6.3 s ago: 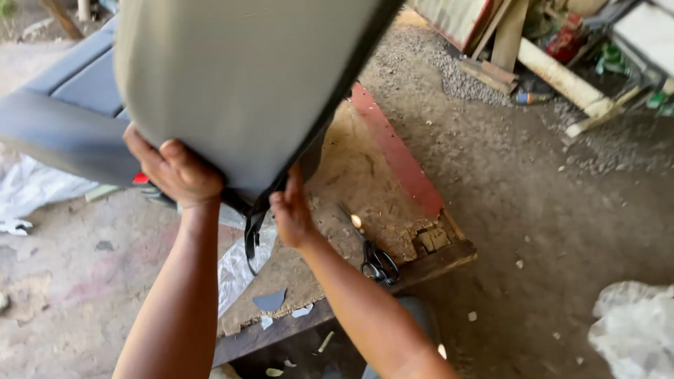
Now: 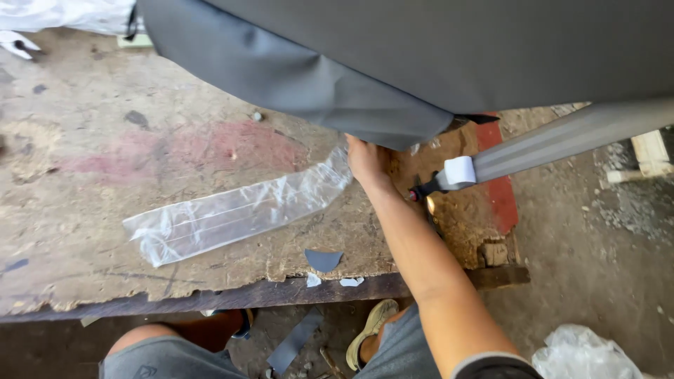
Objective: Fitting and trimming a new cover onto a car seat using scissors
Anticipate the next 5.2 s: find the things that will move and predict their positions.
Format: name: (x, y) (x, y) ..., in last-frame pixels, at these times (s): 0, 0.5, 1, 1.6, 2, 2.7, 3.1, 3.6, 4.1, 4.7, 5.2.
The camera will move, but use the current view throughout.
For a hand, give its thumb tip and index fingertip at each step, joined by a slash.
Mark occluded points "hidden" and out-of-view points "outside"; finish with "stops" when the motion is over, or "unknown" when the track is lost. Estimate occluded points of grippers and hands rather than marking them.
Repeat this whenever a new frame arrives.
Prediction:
silver bolt: hidden (368, 174) (403, 239) (357, 338) (360, 339) (364, 341) (362, 348) (357, 353) (361, 364) (362, 368) (359, 356)
right hand: (350, 146)/(353, 143) (363, 181)/(362, 174) (411, 232)/(416, 222) (358, 346)/(357, 336) (360, 350)/(357, 330) (367, 353)/(363, 333) (364, 362)/(363, 340) (357, 361)/(355, 343) (364, 371)/(361, 360) (360, 370)/(355, 360) (360, 340)/(355, 325)

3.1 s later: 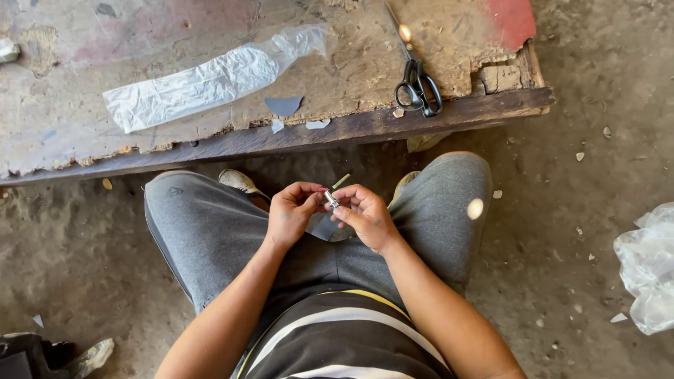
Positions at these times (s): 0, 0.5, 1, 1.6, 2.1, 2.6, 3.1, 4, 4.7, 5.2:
silver bolt: (332, 200) (326, 204) (330, 213) (336, 220) (343, 217) (384, 122) (375, 129) (397, 115) (405, 109) (383, 138)
left hand: (320, 198)/(321, 191) (317, 204)/(323, 194) (319, 213)/(324, 210) (322, 222)/(323, 220) (322, 233)/(323, 231) (331, 99)/(333, 101) outside outside outside (375, 135)/(379, 120)
right hand: (334, 211)/(335, 194) (330, 213)/(328, 198) (335, 219)/(330, 210) (343, 227)/(335, 218) (360, 214)/(354, 201) (383, 142)/(378, 131) (375, 134)/(376, 124) (400, 120)/(398, 113) (408, 119)/(405, 105) (381, 148)/(383, 137)

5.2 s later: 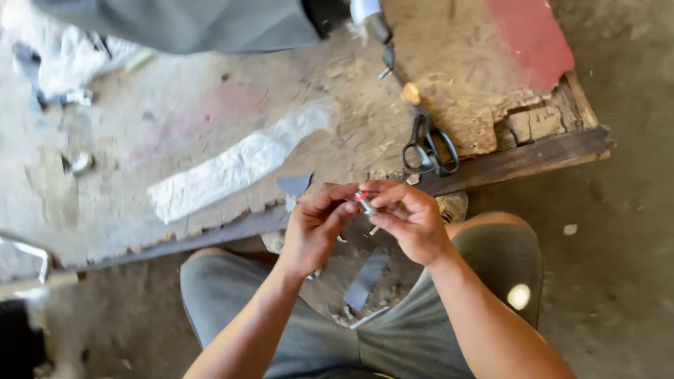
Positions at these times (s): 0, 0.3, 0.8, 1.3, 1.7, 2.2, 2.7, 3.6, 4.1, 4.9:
silver bolt: (366, 206) (360, 250) (335, 326) (327, 328) (326, 322) (348, 288) (389, 241) (337, 286) stops
small red washer: (360, 196) (343, 247) (312, 339) (309, 326) hidden hidden hidden hidden hidden hidden
left hand: (354, 209)/(359, 190) (350, 259)/(336, 231) (321, 345)/(299, 313) (311, 334)/(311, 318) (323, 313)/(330, 302) (320, 314)/(321, 298) (329, 300)/(330, 290) (335, 294)/(338, 283) (337, 290)/(341, 279) (338, 278)/(342, 278)
right hand: (366, 217)/(367, 206) (366, 263)/(369, 248) (355, 324)/(364, 313) (343, 337)/(356, 316) (323, 349)/(326, 313) (371, 280)/(357, 256) (414, 222)/(400, 196) (339, 300)/(337, 275) (327, 306)/(332, 281) (326, 298)/(334, 285)

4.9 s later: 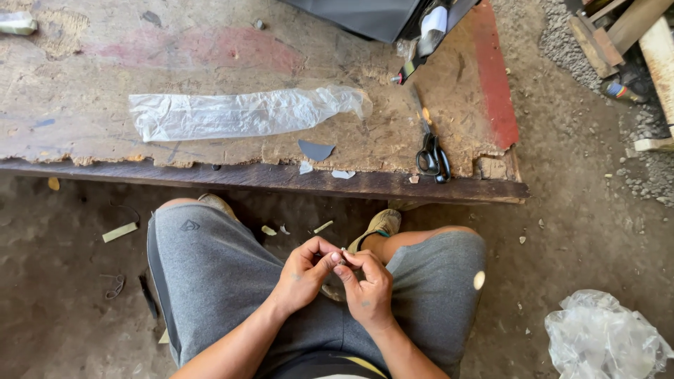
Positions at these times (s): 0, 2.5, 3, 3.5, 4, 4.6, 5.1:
black-handled scissors: (430, 142) hidden hidden hidden (427, 150) (413, 156) (397, 151)
clear plastic strip: (247, 114) (247, 114) (247, 114) (247, 114) (247, 114) (271, 160) (60, 34)
left hand: (338, 255)/(340, 257) outside (31, 259)/(31, 253) (180, 313)/(172, 309) (124, 213)/(117, 208) (282, 162)/(280, 154) (131, 128)/(84, 100)

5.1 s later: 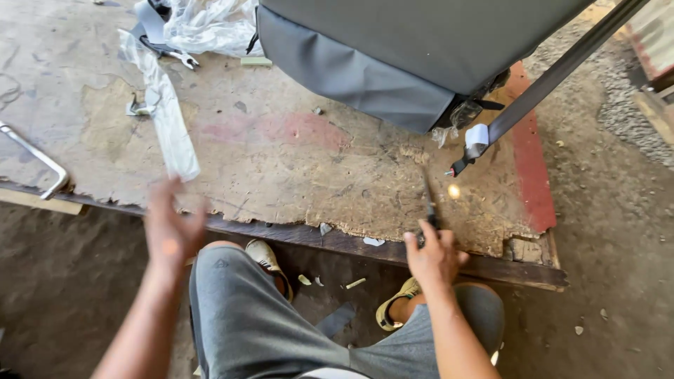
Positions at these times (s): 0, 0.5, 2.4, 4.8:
gray car seat: (405, 58) (405, 58) outside (414, 129)
black-handled scissors: (431, 213) (341, 144) hidden hidden
left hand: (194, 193)/(163, 175) (254, 266)/(250, 255) unknown
right hand: (407, 230)/(422, 216) (330, 158)/(345, 155) outside (512, 293)/(515, 279)

